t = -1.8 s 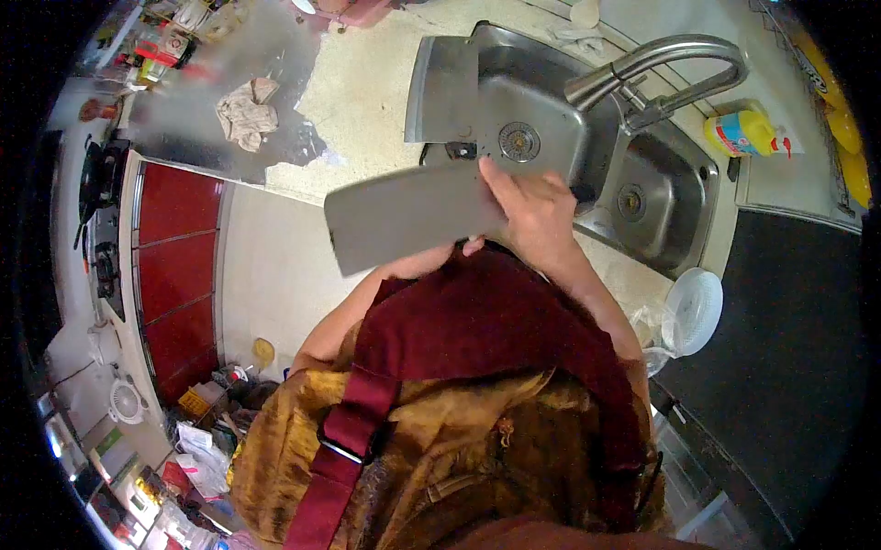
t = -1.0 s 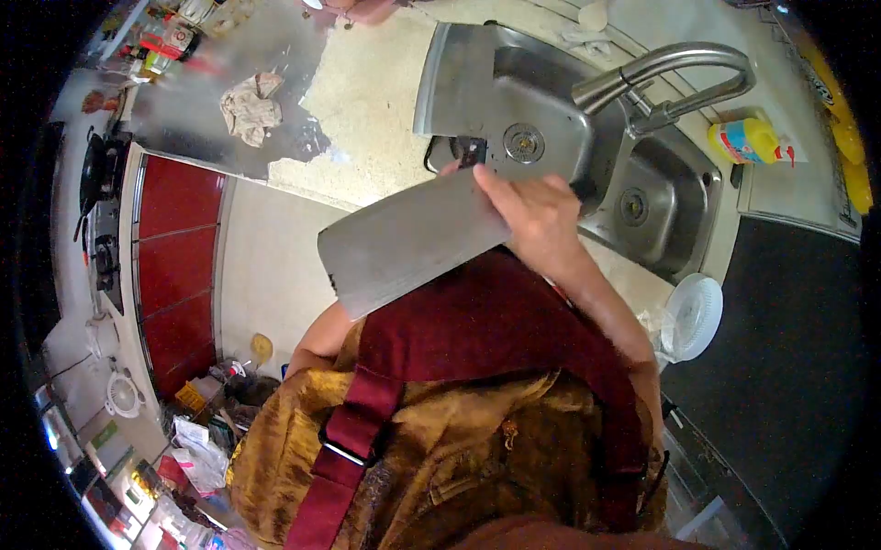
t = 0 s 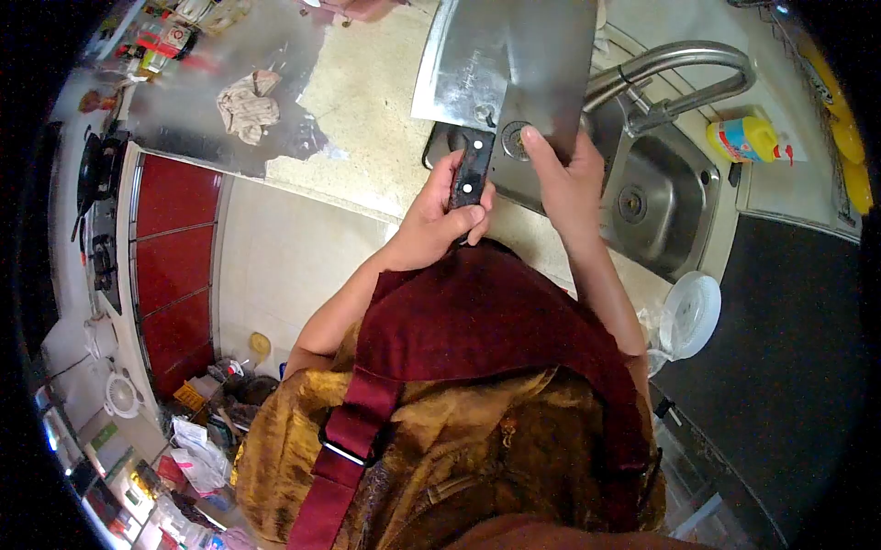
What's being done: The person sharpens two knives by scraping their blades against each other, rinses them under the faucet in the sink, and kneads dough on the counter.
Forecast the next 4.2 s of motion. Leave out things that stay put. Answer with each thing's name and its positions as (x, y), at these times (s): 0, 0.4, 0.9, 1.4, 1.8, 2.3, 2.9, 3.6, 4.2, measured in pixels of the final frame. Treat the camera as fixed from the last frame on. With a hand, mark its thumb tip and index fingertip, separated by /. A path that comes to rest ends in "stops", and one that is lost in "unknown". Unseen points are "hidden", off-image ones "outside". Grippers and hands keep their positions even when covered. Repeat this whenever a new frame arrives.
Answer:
steel cleaver with plain black handle: (546, 94) (542, 78) (559, 86) (573, 94) (564, 98) (559, 111) (506, 99) (473, 188) (465, 207)
steel cleaver with riveted black handle: (467, 88) (463, 87) (452, 83) (443, 82) (435, 79) (432, 78) (406, 65) (380, 64) (385, 62)
left hand: (481, 210)/(479, 151) (483, 211)/(470, 143) (474, 204)/(467, 140) (461, 219)/(451, 132) (458, 207)/(441, 125) (462, 191)/(445, 123) (448, 177)/(425, 112) (421, 177)/(395, 103) (414, 160)/(384, 102)
right hand: (527, 129)/(534, 123) (496, 120)/(519, 114) (526, 121)/(539, 107) (548, 138)/(555, 121) (552, 135)/(547, 129) (547, 131)/(547, 131) (523, 165)/(525, 145) (519, 213)/(522, 197) (531, 238)/(521, 216)

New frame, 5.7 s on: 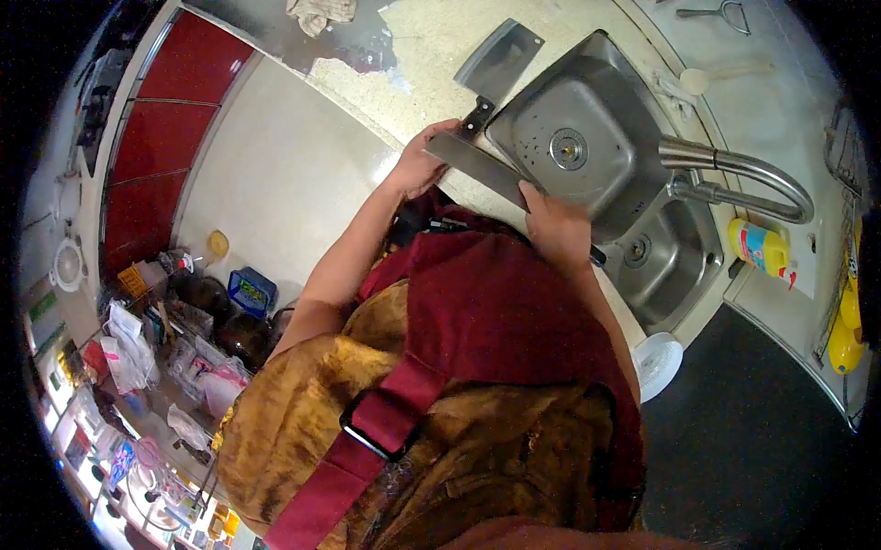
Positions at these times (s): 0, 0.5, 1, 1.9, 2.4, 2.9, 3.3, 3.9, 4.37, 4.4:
steel cleaver with plain black handle: (498, 177) (498, 171) (473, 148) (433, 106) (438, 88) (434, 87) (435, 86) (436, 84) (434, 87) (429, 87)
steel cleaver with riveted black handle: (494, 74) (500, 72) (488, 60) (482, 53) stops
left hand: (456, 150)/(461, 126) (460, 150)/(464, 147) (468, 147)/(470, 145) (459, 136)/(443, 126) stops
right hand: (534, 209)/(527, 184) (536, 201)/(523, 168) (509, 172)/(501, 148) (470, 122)/(477, 123) (469, 107)/(479, 106) (464, 107)/(475, 107) (460, 107)/(472, 106) (459, 104)/(471, 103) (454, 109)/(469, 107) (453, 111)/(468, 109)

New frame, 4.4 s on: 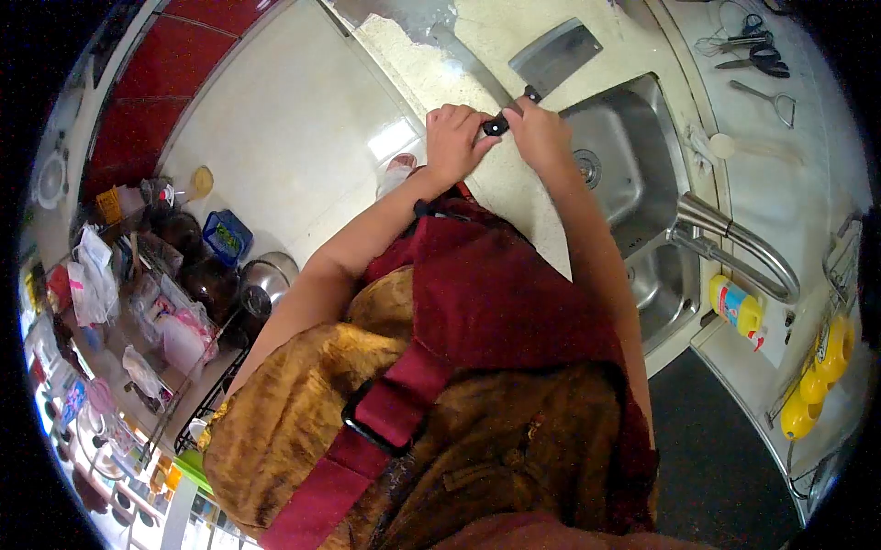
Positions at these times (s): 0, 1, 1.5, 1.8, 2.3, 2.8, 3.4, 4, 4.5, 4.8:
steel cleaver with plain black handle: (486, 80) (483, 89) (487, 85) (472, 99) (549, 95) (540, 75) (549, 86) (548, 92) stops
steel cleaver with riveted black handle: (549, 66) (548, 66) (549, 66) (551, 68) (586, 61) (572, 68) (587, 78) (590, 86) stops
left hand: (497, 139)/(490, 119) (499, 140)/(490, 123) (499, 141)/(491, 121) (494, 141)/(486, 121) (499, 132)/(495, 110) (497, 131)/(504, 116) (490, 119)/(493, 109) stops
right hand: (504, 111)/(517, 112) (504, 120)/(515, 121) (508, 119)/(519, 119) (500, 134)/(512, 135) (544, 118)/(542, 130) (550, 98)/(564, 100) (549, 100)/(553, 115) (549, 108)/(554, 116) (551, 112)/(556, 125) (552, 115)/(553, 126)

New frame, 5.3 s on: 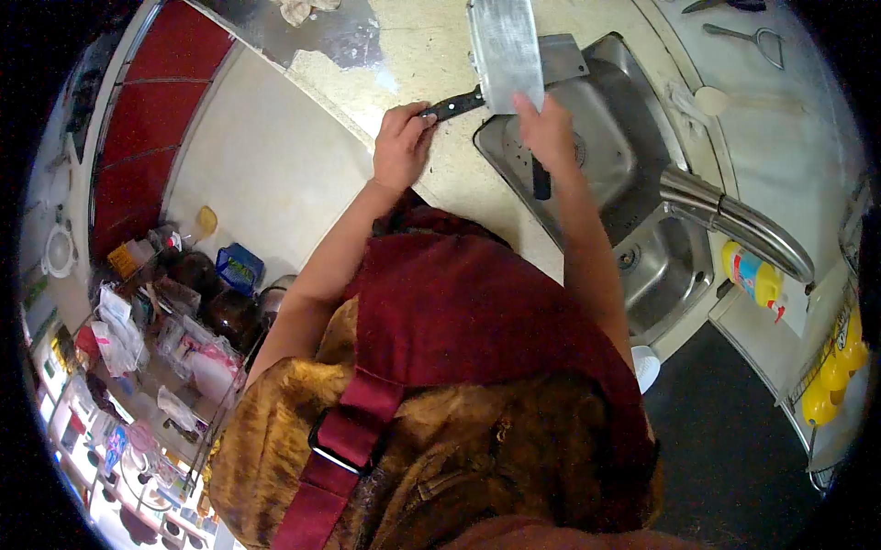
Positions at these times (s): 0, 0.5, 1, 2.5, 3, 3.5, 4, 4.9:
steel cleaver with plain black handle: (512, 73) (486, 95) (474, 107) (470, 103) (498, 83) (519, 64) (496, 80) (506, 72)
steel cleaver with riveted black handle: (551, 63) (527, 69) (520, 74) (523, 72) (540, 68) (559, 66) (541, 70) (548, 64)
right hand: (511, 98)/(522, 108) (489, 112)/(500, 119) (482, 125)/(496, 123) (483, 118)/(494, 119) (498, 102)/(511, 108) (507, 95)/(514, 96) (504, 98)/(512, 98) (504, 90)/(511, 97)

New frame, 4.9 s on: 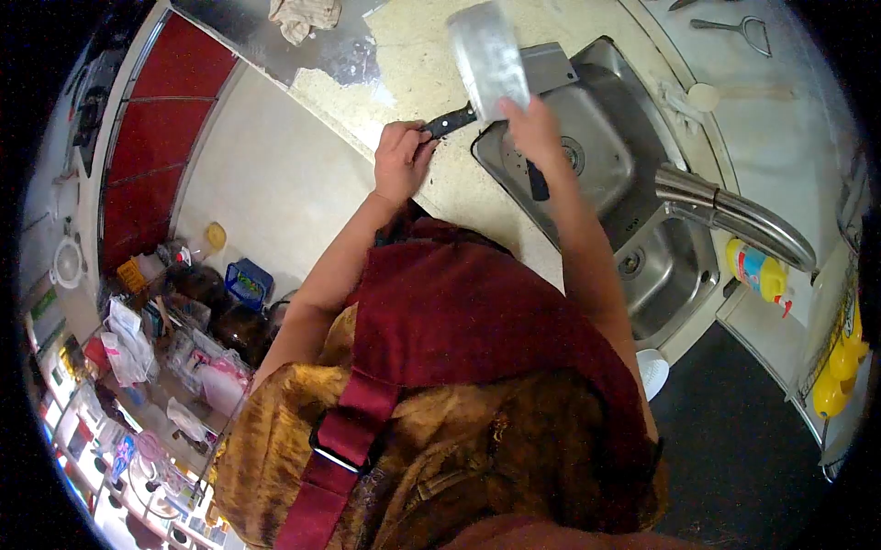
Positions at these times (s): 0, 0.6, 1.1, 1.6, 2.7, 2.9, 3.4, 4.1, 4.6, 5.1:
steel cleaver with plain black handle: (498, 82) (502, 83) (485, 91) (497, 86) (498, 87) (481, 95) (479, 96) (425, 141) (438, 145) (456, 146)
steel cleaver with riveted black handle: (538, 71) (542, 74) (527, 79) (538, 75) (539, 76) (525, 82) (522, 83) (504, 86) (485, 80) (474, 74)
left hand: (434, 144)/(425, 136) (434, 144)/(426, 134) (433, 143)/(424, 137) (433, 143)/(425, 136) (433, 144)/(424, 138) (433, 145)/(423, 138) (432, 147)/(421, 139) (429, 156)/(428, 140) (452, 157)/(448, 143) (465, 166)/(460, 150)
right hand: (497, 99)/(505, 106) (504, 102)/(513, 104) (489, 112)/(505, 116) (499, 105)/(512, 107) (492, 109)/(502, 117) (486, 116)/(497, 119) (480, 118)/(499, 115) (462, 166)/(463, 159) (480, 165)/(480, 152) (506, 169)/(502, 150)

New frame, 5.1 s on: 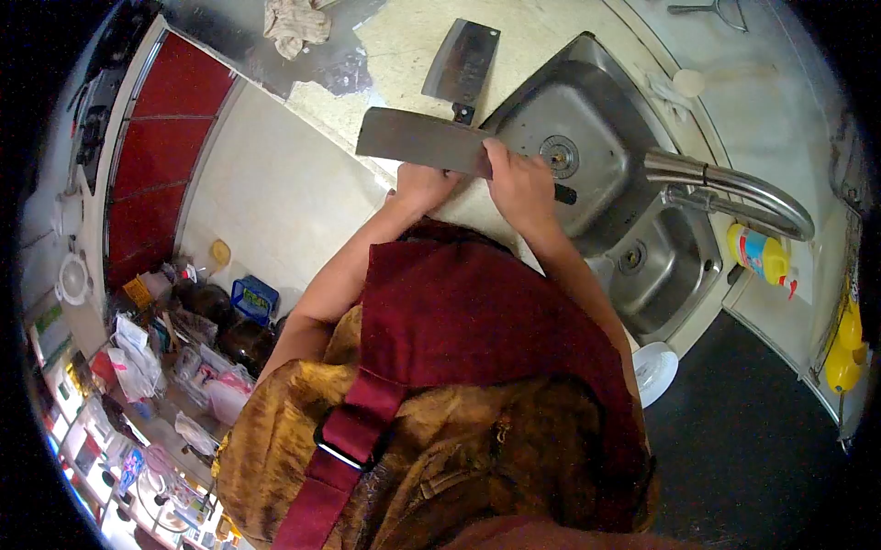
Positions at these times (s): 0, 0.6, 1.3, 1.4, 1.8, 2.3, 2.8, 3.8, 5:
steel cleaver with plain black handle: (447, 146) (456, 138) (499, 93) (533, 102) (539, 128) (468, 159) (492, 131) (585, 184) (611, 149)
steel cleaver with riveted black handle: (461, 77) (469, 78) (470, 81) (471, 82) (474, 83) (478, 82) (481, 82) (583, 147) hidden
left hand: (458, 165)/(452, 151) (467, 172)/(457, 157) (477, 169)/(449, 159) (476, 169)/(448, 160) (452, 153)/(460, 158) (445, 150)/(473, 148) (458, 152)/(477, 158) (565, 172)/(563, 187) (619, 138)/(627, 147)
right hand: (497, 165)/(492, 147) (499, 159)/(498, 143) (507, 140)/(519, 132) (524, 134)/(532, 130) (531, 164)/(537, 159) (499, 197)/(509, 177) (509, 180)/(525, 166) (577, 196)/(583, 200) (639, 162)/(633, 153)

